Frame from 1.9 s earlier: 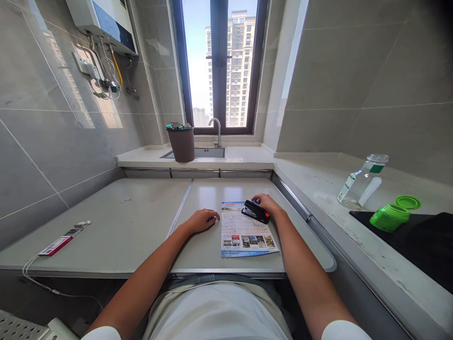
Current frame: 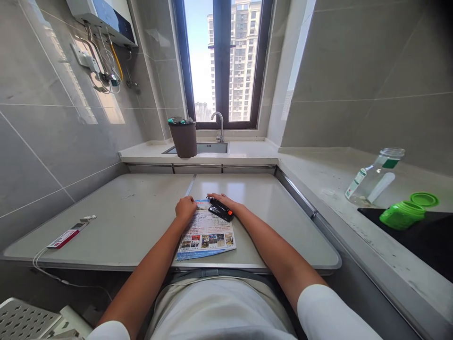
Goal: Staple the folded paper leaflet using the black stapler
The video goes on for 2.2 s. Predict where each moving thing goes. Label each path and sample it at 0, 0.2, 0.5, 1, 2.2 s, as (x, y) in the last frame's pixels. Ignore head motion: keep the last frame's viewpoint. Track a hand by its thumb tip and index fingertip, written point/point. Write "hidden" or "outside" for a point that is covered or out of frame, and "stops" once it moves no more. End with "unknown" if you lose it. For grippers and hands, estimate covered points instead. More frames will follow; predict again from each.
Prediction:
left hand: (193, 204)/(194, 204) (193, 203)/(194, 204) (195, 205)/(197, 205) (195, 205)/(198, 205) (207, 204)/(209, 199)

